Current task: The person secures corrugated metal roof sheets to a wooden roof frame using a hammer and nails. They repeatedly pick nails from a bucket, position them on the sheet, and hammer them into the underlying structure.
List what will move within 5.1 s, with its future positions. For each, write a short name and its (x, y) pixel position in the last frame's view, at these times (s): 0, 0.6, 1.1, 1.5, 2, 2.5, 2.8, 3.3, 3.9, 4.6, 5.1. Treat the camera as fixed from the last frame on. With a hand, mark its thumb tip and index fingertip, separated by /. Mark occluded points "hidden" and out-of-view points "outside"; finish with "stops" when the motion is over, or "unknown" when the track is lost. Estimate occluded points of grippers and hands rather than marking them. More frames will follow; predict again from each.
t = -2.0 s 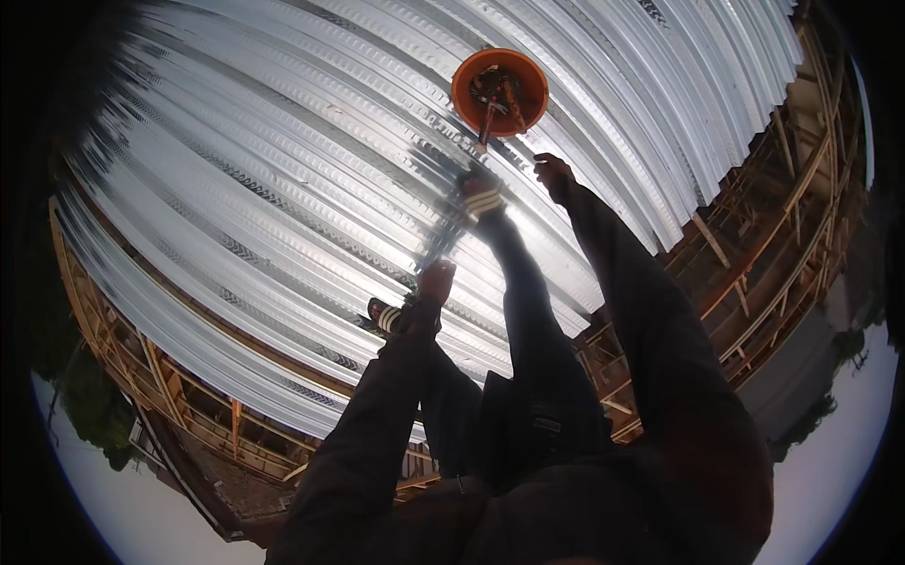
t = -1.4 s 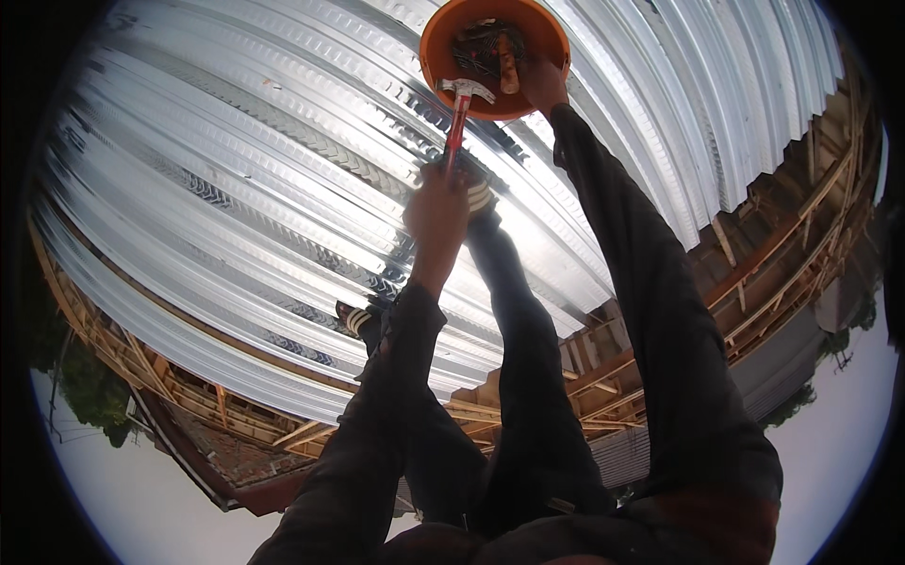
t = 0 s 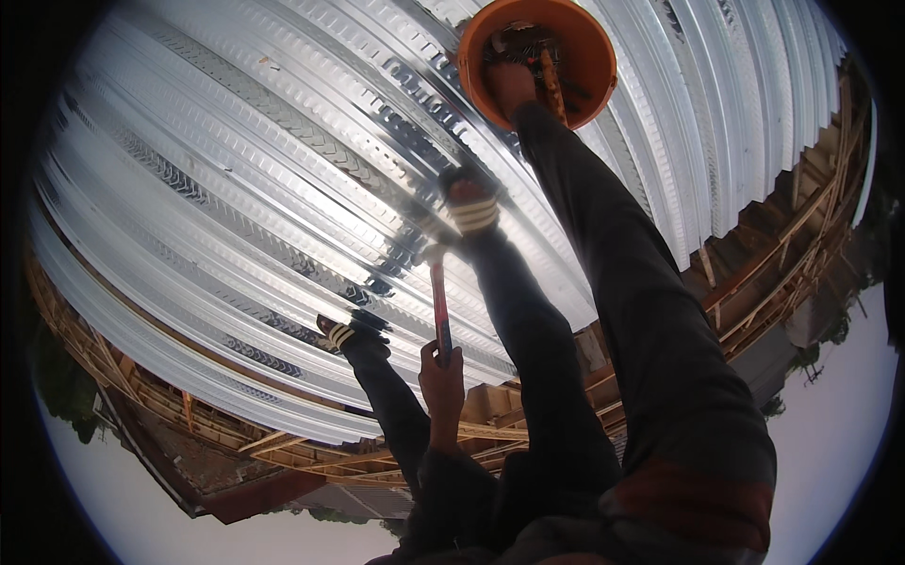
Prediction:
claw hammer with red and blue handle: (440, 304) (443, 301) (446, 298) (443, 303) (451, 298) (451, 308) (450, 304) (458, 312) (456, 333) (389, 413) (342, 474)
wooden-handled tool: (552, 85) (557, 110) (536, 104) (536, 104) (536, 104) (536, 104) (536, 104) (536, 104) (536, 104) hidden hidden
bunch of nails: hidden hidden hidden hidden hidden hidden hidden hidden (568, 91) (445, 344) (299, 471)
left hand: (458, 349)/(441, 344) (457, 353)/(440, 347) (461, 353)/(444, 349) (461, 354)/(445, 351) (466, 350)/(450, 345) (466, 356)/(451, 352) (467, 354)/(451, 350) (470, 360)/(456, 355) (473, 380)/(456, 374) (415, 438)/(409, 433) (350, 480)/(359, 472)
right hand: (493, 80)/(495, 84) (551, 66)/(560, 69) (546, 79)/(553, 82) (547, 77)/(550, 80) (545, 73)/(553, 78) (538, 66)/(542, 70) (536, 73)/(542, 75) (539, 74)/(542, 77) (567, 77)/(562, 84) (395, 279)/(444, 328) (302, 474)/(305, 476)

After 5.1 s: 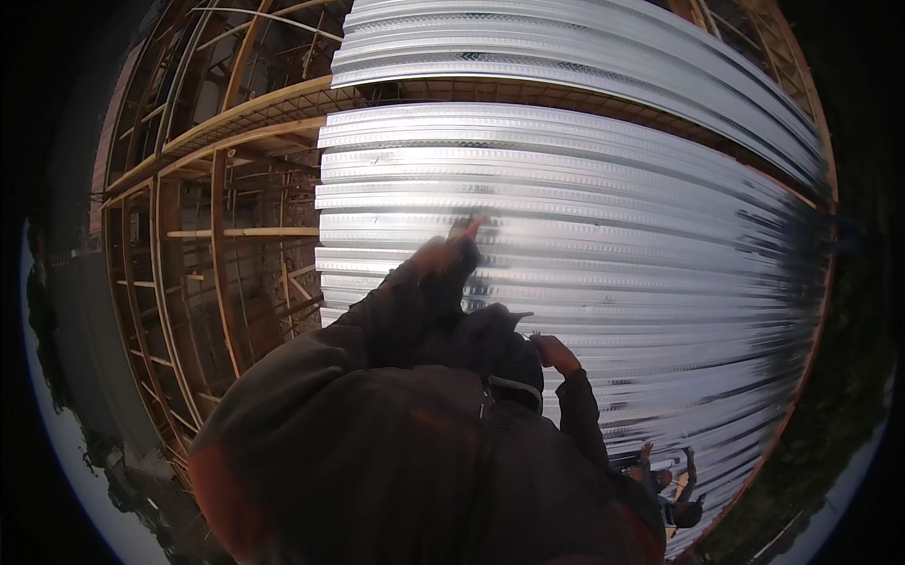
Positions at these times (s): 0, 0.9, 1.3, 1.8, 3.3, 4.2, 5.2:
claw hammer with red and blue handle: (465, 236) (440, 114) (448, 77) (451, 70) (445, 62) (426, 52) (400, 77)
bunch of nails: (534, 339) (544, 178) (543, 117) (498, 103) (490, 106) (508, 109) (484, 107)
left hand: (465, 256)/(456, 257) (439, 145)/(434, 151) (441, 95)/(434, 92) (447, 80)/(440, 89) (447, 72)/(446, 82) (440, 52)/(446, 55) (417, 70)/(425, 76)
right hand: (532, 339)/(534, 351) (572, 148)/(566, 153) (542, 115)/(544, 130) (497, 103)/(502, 105) (489, 107)/(495, 106) (505, 109)/(512, 114) (485, 112)/(487, 112)

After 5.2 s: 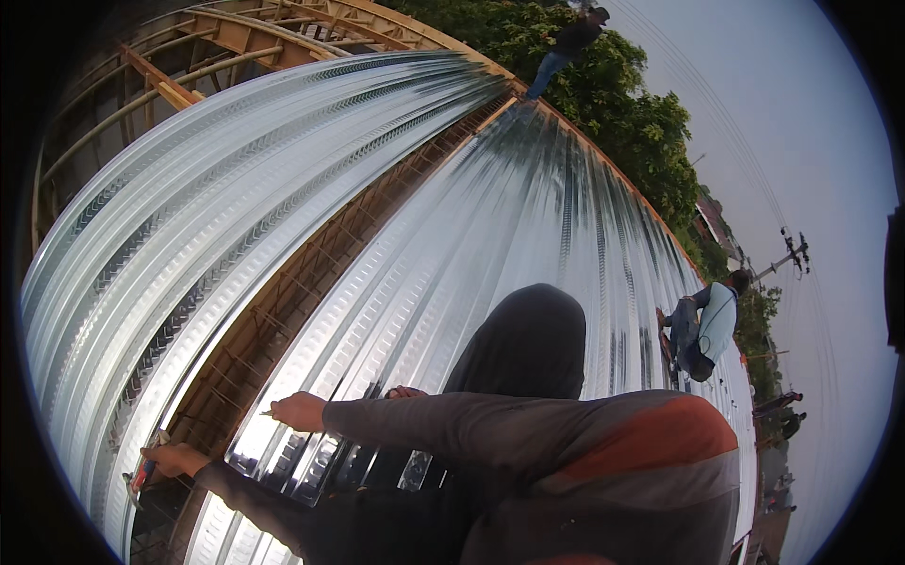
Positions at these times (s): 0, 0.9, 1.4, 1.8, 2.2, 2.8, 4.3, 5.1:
claw hammer with red and blue handle: (141, 477) (168, 484) (158, 468) (140, 445) (136, 447) (104, 473) (131, 461) (160, 492)
bunch of nails: (267, 412) (296, 389) (297, 390) (300, 389) (298, 394) (238, 405) (283, 408) (295, 396)
left hand: (142, 444)/(158, 440) (152, 452)/(153, 437) (137, 443)/(137, 426) (124, 428)/(129, 399) (119, 419)/(125, 395) (91, 426)/(92, 431) (123, 425)/(126, 428) (143, 463)/(148, 448)
right hand: (277, 418)/(278, 413) (300, 395)/(307, 389) (303, 396)/(309, 389) (304, 394)/(310, 387) (299, 403)/(306, 397) (249, 414)/(254, 407) (291, 415)/(296, 409) (303, 406)/(307, 402)

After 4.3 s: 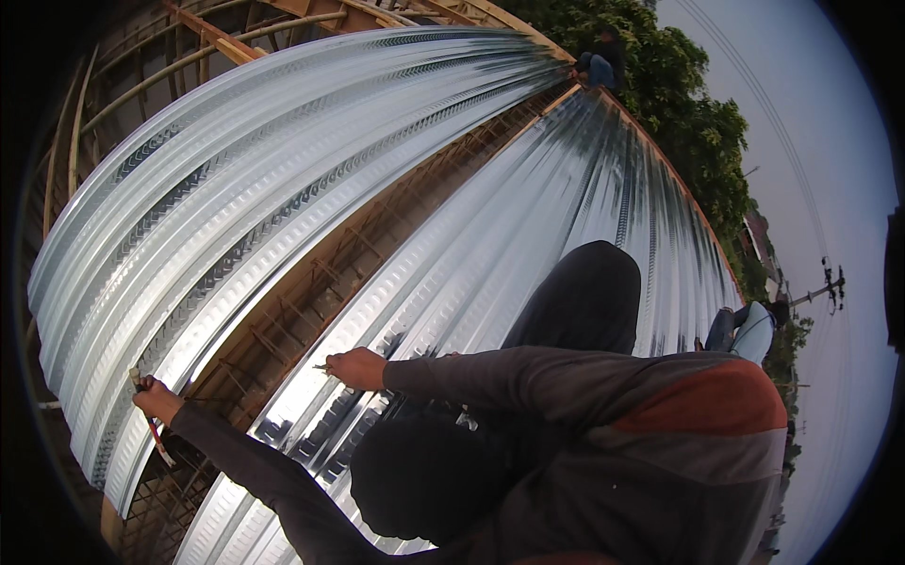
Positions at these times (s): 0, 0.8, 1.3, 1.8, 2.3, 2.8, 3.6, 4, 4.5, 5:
claw hammer with red and blue handle: (153, 425) (184, 456) (176, 451) (146, 398) (144, 415) (145, 404) (282, 304) (346, 292) (393, 342) (381, 353)
bunch of nails: (321, 367) (334, 355) (340, 347) (338, 355) (333, 359) (324, 367) hidden hidden hidden hidden
left hand: (146, 389)/(150, 392) (168, 427)/(174, 410) (169, 418)/(175, 401) (150, 373)/(161, 365) (145, 383)/(156, 377) (145, 382)/(158, 375) (289, 346)/(278, 354) (154, 321)/(141, 324) (148, 307)/(134, 305) (144, 325)/(138, 323)
right hand: (329, 374)/(335, 368) (342, 364)/(346, 361) (345, 354)/(351, 348) (345, 361)/(349, 355) (341, 365)/(344, 359) (334, 374)/(340, 370) (271, 279)/(269, 289) (333, 262)/(331, 265) (382, 311)/(381, 318) (371, 318)/(361, 334)

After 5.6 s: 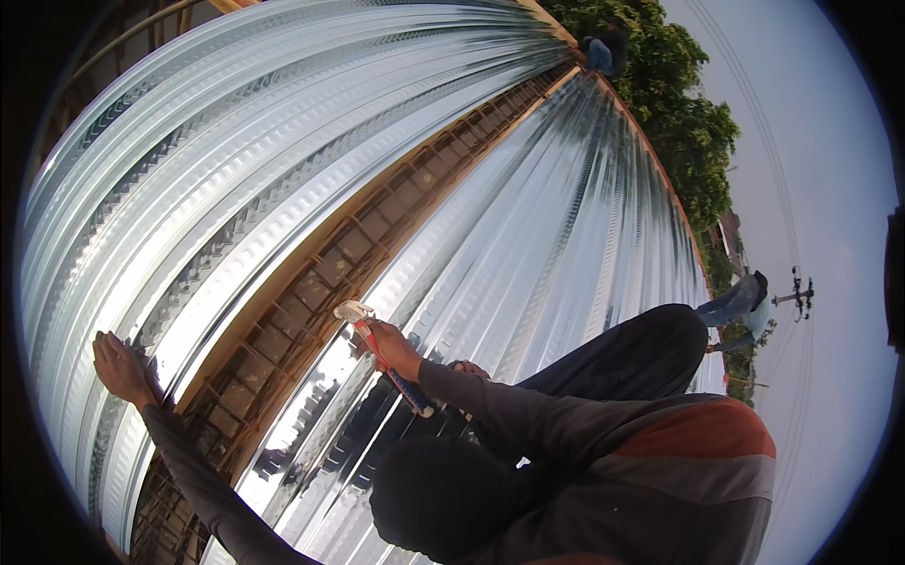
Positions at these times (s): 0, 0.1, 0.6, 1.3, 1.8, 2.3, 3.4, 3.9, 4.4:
claw hammer with red and blue handle: (383, 357) (380, 357) (380, 355) (369, 352) (368, 351) (374, 351) (327, 560) (312, 563) (274, 540)
bunch of nails: hidden hidden hidden hidden hidden hidden (288, 554) (218, 501) hidden
single nail: hidden hidden hidden hidden hidden hidden hidden (279, 540) (248, 514)
left hand: (110, 337)/(104, 334) (108, 338)/(102, 335) (111, 338)/(104, 330) (130, 350)/(108, 335) (140, 358)/(115, 349) (144, 358)/(118, 348) (310, 557)/(301, 543) (285, 555)/(293, 547) (250, 532)/(258, 523)
right hand: (369, 319)/(358, 334) (368, 317)/(356, 333) (367, 320)/(353, 328) (354, 315)/(346, 334) (353, 314)/(339, 325) (357, 316)/(347, 330) (293, 553)/(311, 552) (223, 501)/(242, 511) (341, 559)/(352, 542)

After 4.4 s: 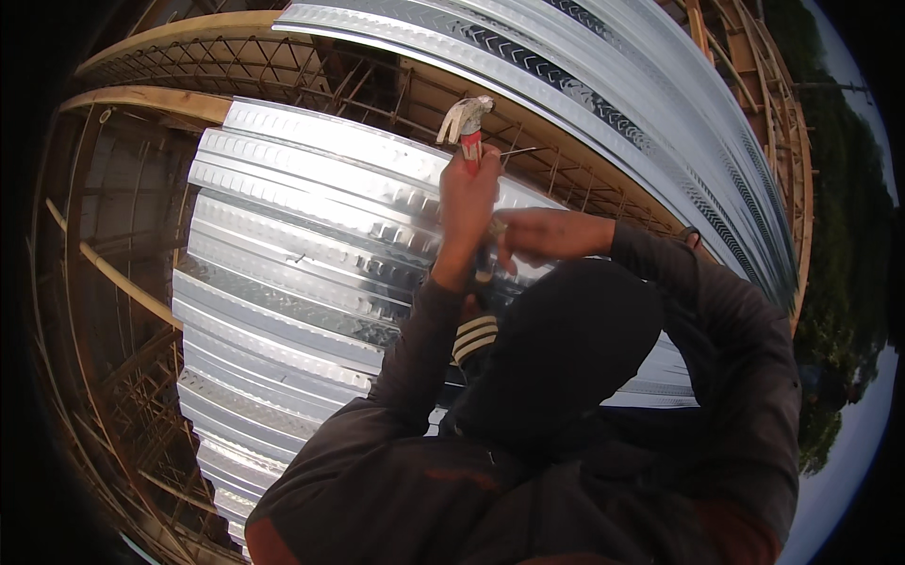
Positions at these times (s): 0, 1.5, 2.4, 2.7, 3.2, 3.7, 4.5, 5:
claw hammer with red and blue handle: (475, 177) (382, 171) (407, 50) (402, 36) (406, 54) (395, 49) (406, 66) (402, 49)
single nail: (519, 151) (429, 24) (409, 48) stops
left hand: (493, 151)/(498, 162) (391, 126)/(394, 139) (419, 46)/(409, 58) (415, 30)/(404, 41) (418, 44)/(406, 53) (408, 41)/(405, 51) (415, 63)/(403, 77) (416, 42)/(405, 56)
right hand: (503, 240)/(507, 255) (414, 35)/(413, 36) (416, 48)/(406, 51) (415, 55)/(407, 54) stops

